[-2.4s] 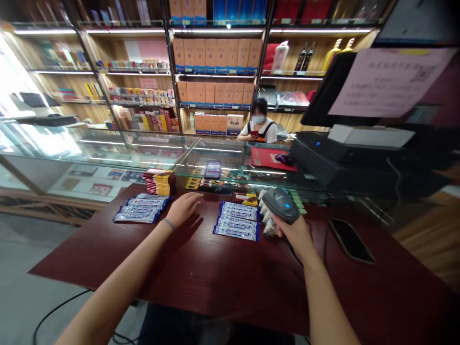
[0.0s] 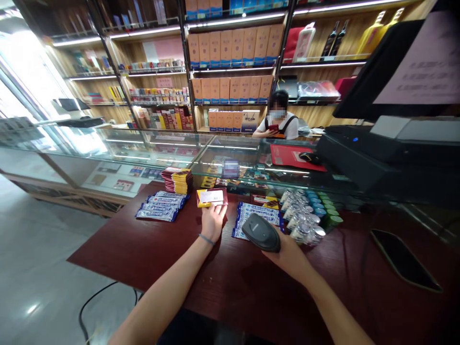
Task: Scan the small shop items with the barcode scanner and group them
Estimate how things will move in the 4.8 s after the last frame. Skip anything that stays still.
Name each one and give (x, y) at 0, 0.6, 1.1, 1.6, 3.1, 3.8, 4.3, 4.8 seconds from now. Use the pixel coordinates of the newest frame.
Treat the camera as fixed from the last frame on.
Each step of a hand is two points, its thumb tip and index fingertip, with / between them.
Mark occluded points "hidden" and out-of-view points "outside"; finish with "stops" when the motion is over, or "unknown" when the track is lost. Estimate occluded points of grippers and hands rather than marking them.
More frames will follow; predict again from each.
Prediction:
gray handheld barcode scanner: (261, 233) (266, 228) (268, 228) (269, 228) (318, 212) (325, 212) (319, 212) (283, 219)
flat yellow and maroon box: (212, 197) (204, 188) (177, 166) (178, 172) stops
flat yellow and maroon box: (267, 201) (267, 201) (267, 201) (267, 201) (267, 201) (268, 201) (254, 188) (216, 194)
left hand: (211, 202)/(212, 196) (202, 193)/(200, 194) (170, 173)/(170, 168) (169, 180)/(177, 173) (259, 202)/(264, 198) (267, 205)/(268, 205) (244, 189)/(246, 186) (215, 199)/(215, 197)
right hand: (260, 246)/(258, 227) (265, 242)/(264, 221) (264, 239)/(264, 224) (265, 238)/(266, 221) (307, 221)/(308, 220) (312, 220)/(313, 219) (308, 221)/(309, 220) (274, 229)/(278, 221)

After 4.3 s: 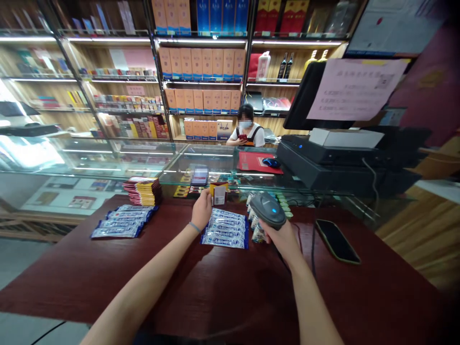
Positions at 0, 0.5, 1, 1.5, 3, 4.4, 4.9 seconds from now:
gray handheld barcode scanner: (267, 210) (240, 219) (221, 235) (224, 233) (228, 230) (249, 215) (259, 211)
flat yellow and maroon box: (218, 194) (182, 203) (183, 205) (183, 203) (141, 182) stops
left hand: (209, 195)/(212, 192) (181, 207)/(182, 205) (182, 209)/(179, 207) (182, 208)/(180, 208) (138, 184)/(145, 181) (182, 200)/(184, 190) (227, 247)/(230, 234)
right hand: (258, 219)/(262, 218) (232, 230)/(237, 222) (221, 249)/(221, 229) (224, 248)/(224, 231) (226, 240)/(228, 225) (242, 225)/(244, 218) (251, 222)/(256, 224)

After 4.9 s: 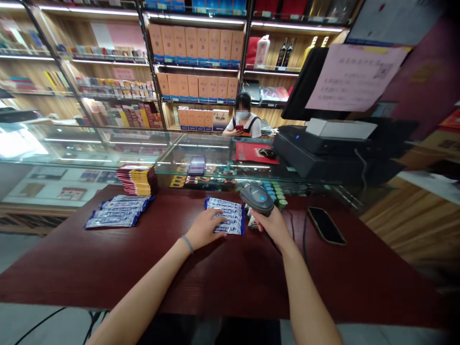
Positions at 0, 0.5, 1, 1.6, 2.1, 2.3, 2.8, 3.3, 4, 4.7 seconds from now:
gray handheld barcode scanner: (257, 198) (254, 199) (237, 209) (229, 215) (230, 214) (230, 214) (231, 214) (231, 214) (235, 210) (249, 201)
blue and white stick sachet: (226, 230) (224, 224) (191, 201) (191, 203) (184, 194) (167, 184) (134, 191) (134, 200) hidden hidden
left hand: (225, 234)/(228, 222) (220, 221)/(222, 220) (194, 198)/(197, 201) (198, 205)/(199, 202) (187, 194)/(186, 188) (171, 189)/(166, 179) (125, 198)/(132, 189) (125, 202)/(135, 197) (140, 206)/(143, 195) (218, 226)/(223, 215)
right hand: (249, 209)/(254, 211) (246, 210)/(251, 206) (232, 220)/(236, 206) (228, 229)/(228, 210) (228, 225)/(229, 210) (227, 225)/(229, 210) (226, 223)/(229, 210) (227, 223)/(231, 215) (230, 220)/(232, 211) (241, 212)/(245, 200)

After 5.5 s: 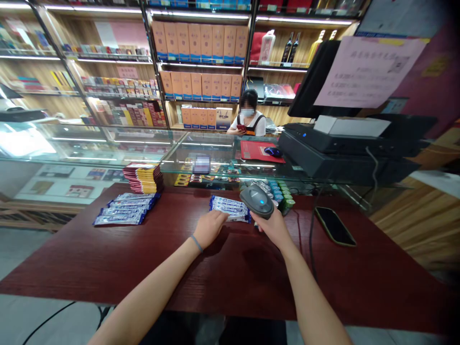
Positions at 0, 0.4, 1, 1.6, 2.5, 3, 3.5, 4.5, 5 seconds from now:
gray handheld barcode scanner: (250, 204) (247, 206) (239, 213) (240, 212) (240, 212) (240, 211) (253, 203) (260, 199) (241, 210)
blue and white stick sachet: (232, 218) (202, 203) (202, 204) (165, 187) (134, 200) (139, 201) hidden hidden hidden
blue and white stick sachet: (234, 214) (234, 214) (234, 214) (234, 214) (234, 214) (234, 214) (234, 214) (236, 211) (197, 202)
left hand: (225, 220)/(229, 218) (204, 199)/(206, 200) (203, 201)/(206, 198) (169, 189)/(167, 183) (123, 209)/(134, 203) (131, 208)/(139, 199) (190, 211)/(193, 198) (227, 210)/(230, 211) (197, 200)/(202, 200)

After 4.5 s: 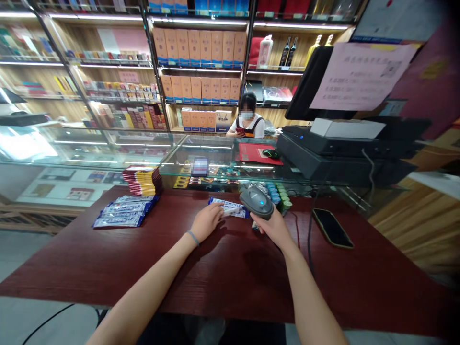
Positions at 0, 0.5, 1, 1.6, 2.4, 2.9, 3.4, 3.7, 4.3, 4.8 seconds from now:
gray handheld barcode scanner: (256, 201) (238, 212) (235, 215) (235, 215) (235, 216) (235, 215) (239, 211) (245, 207) (256, 201) (255, 202)
blue and white stick sachet: (231, 213) (196, 205) (195, 204) (180, 194) (125, 207) (127, 209) hidden hidden hidden hidden
left hand: (224, 212)/(227, 213) (195, 202)/(200, 202) (196, 202)/(200, 203) (181, 192)/(182, 187) (115, 217)/(126, 211) (116, 217)/(128, 211) (148, 211)/(154, 198) (189, 214)/(194, 200) (229, 220)/(236, 211) (226, 218)/(234, 215)
right hand: (250, 213)/(254, 200) (234, 223)/(239, 206) (233, 229)/(233, 210) (232, 224)/(233, 209) (230, 225)/(232, 211) (230, 225)/(233, 212) (233, 221)/(236, 215) (239, 218)/(242, 210) (249, 213)/(253, 204) (248, 213)/(251, 200)

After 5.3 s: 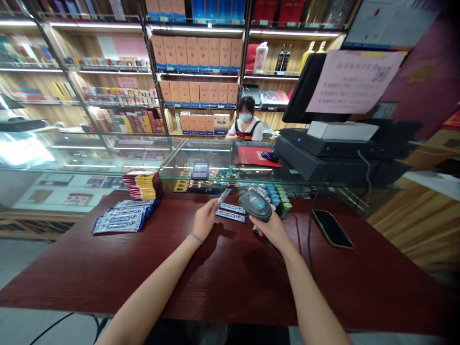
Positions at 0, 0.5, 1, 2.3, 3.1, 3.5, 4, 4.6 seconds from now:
gray handheld barcode scanner: (255, 204) (235, 218) (236, 218) (237, 219) (239, 217) (244, 211) (258, 203) (259, 204)
blue and white stick sachet: (224, 196) (201, 210) (202, 209) (136, 202) (139, 205) hidden hidden hidden
left hand: (217, 205)/(221, 200) (199, 207)/(204, 206) (201, 207)/(204, 205) (128, 205)/(137, 198) (136, 203)/(142, 199) (170, 211)/(173, 197) (227, 225)/(231, 213) (227, 225)/(233, 223)
right hand: (248, 216)/(251, 204) (234, 231)/(237, 209) (237, 233)/(235, 215) (234, 227)/(234, 216) (235, 227)/(237, 215) (239, 221)/(241, 210) (252, 215)/(255, 203) (252, 215)/(255, 204)

